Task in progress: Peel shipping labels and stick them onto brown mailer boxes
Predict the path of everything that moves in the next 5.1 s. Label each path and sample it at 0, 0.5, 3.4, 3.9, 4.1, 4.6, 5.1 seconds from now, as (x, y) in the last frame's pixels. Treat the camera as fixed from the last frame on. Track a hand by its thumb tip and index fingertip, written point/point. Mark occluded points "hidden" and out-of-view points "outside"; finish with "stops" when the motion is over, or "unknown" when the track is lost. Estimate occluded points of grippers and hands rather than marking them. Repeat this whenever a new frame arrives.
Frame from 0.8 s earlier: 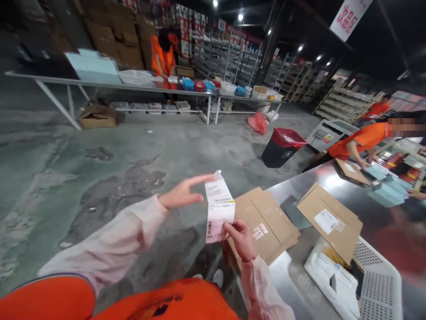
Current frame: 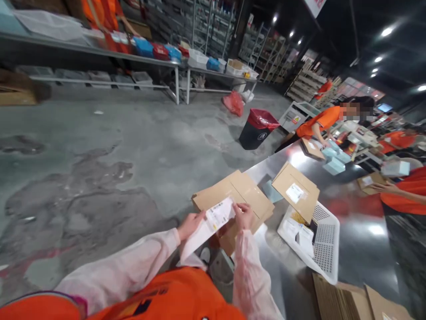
flat brown mailer box: (233, 206) (233, 206) hidden (315, 176) stops
white shipping label: (220, 214) (223, 208) hidden (311, 174) stops
white label backing strip: (198, 238) (174, 226) hidden hidden (257, 220) (244, 315) outside
left hand: (208, 212)/(200, 227) (189, 210)/(181, 220) unknown
right hand: (233, 203)/(234, 207) (218, 213)/(223, 201) unknown

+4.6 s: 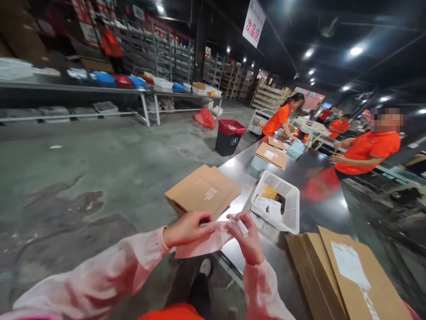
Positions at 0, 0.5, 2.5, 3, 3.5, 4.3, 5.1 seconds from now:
white label backing strip: (203, 240) outside hidden hidden hidden hidden hidden
black and white pen: hidden hidden (267, 212) (267, 212) (293, 230) (342, 264) (328, 271)
white barcode paper slip: (234, 228) outside (354, 271) (344, 261) stops
left hand: (217, 225)/(210, 230) (289, 301)/(274, 308) (352, 274)/(341, 265) unknown
right hand: (228, 224)/(235, 218) outside unknown

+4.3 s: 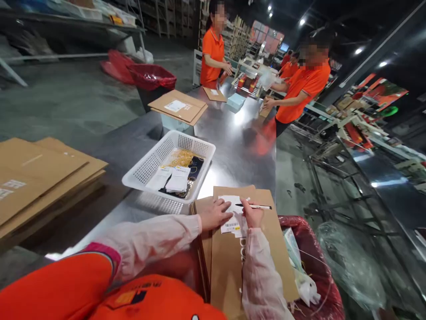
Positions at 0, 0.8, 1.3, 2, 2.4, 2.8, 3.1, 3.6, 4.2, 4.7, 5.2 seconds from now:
black and white pen: (254, 206) (243, 215) (244, 216) (242, 215) (243, 215) (245, 214) (244, 213) (245, 214) (246, 213) (246, 212) (243, 220)
left hand: (229, 218)/(231, 215) (227, 218)/(230, 216) (227, 218)/(231, 216) (227, 218)/(230, 215) (226, 219)/(230, 216) (227, 219)/(230, 216) (227, 219)/(230, 216) (227, 219)/(230, 216) (227, 219)/(230, 216) (227, 218)/(230, 216) (222, 223)/(230, 215)
right hand: (241, 196)/(244, 205) (235, 197)/(238, 211) (236, 198)/(237, 211) (236, 199)/(239, 211) (239, 199)/(239, 211) (240, 198)/(241, 211) (240, 198)/(242, 210) (242, 198)/(242, 211) (242, 199)/(244, 211) (242, 199)/(245, 211) (238, 204)/(237, 198)

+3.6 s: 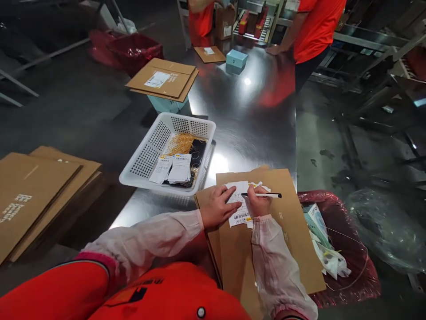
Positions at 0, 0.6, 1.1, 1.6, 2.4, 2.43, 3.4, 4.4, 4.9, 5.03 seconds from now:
black and white pen: (261, 195) (261, 195) (261, 194) (259, 204) (259, 198) (260, 200) (258, 195) stops
white barcode paper slip: hidden hidden hidden (260, 201) (227, 202) (230, 202) stops
left hand: (236, 208)/(240, 204) (236, 208)/(240, 204) (236, 208)/(240, 204) (231, 213)/(240, 203) (227, 203)/(230, 198) (229, 204)/(233, 198) (231, 207)/(240, 200) stops
right hand: (251, 184)/(254, 199) (252, 185)/(255, 199) (252, 185)/(256, 199) (246, 193)/(246, 184) (251, 190)/(247, 178) (252, 191)/(246, 179) (247, 185)/(247, 198) (247, 186)/(248, 200) (251, 185)/(251, 199) (251, 185)/(251, 198)

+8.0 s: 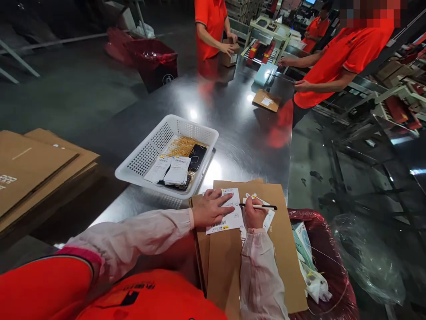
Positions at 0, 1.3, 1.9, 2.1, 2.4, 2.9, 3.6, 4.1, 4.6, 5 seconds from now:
black and white pen: (258, 206) (276, 223) (274, 223) (274, 223) (275, 223) stops
left hand: (222, 215)/(233, 210) (233, 224)/(245, 220) stops
right hand: (249, 196)/(249, 210) (266, 208)/(264, 224) (265, 208)/(264, 225) (264, 209)/(264, 225) (264, 209)/(263, 225) (266, 210)/(266, 227) (267, 210)/(265, 225) stops

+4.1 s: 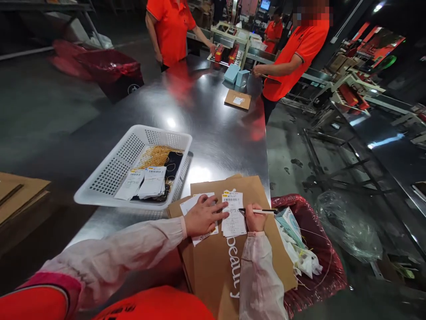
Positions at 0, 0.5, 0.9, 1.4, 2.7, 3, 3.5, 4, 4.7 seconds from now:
black and white pen: (258, 211) (259, 211) (259, 211) (259, 212) (252, 212) (257, 211) (251, 204) (247, 205) (247, 205)
white barcode paper slip: (233, 213) (233, 213) (233, 213) (233, 213) (225, 215) (211, 221) (207, 225) stops
left hand: (217, 222)/(228, 215) (216, 222)/(228, 215) (216, 221)/(228, 215) (216, 221)/(227, 215) (213, 225)/(220, 217) (217, 222)/(217, 219) (220, 222)/(229, 211) stops
right hand: (249, 200)/(248, 215) (250, 202)/(249, 215) (250, 201)/(250, 215) (251, 203)/(251, 216) (245, 202)/(240, 199) (249, 200)/(244, 197) (235, 195)/(239, 205) (236, 196)/(239, 210) (237, 195)/(240, 210)

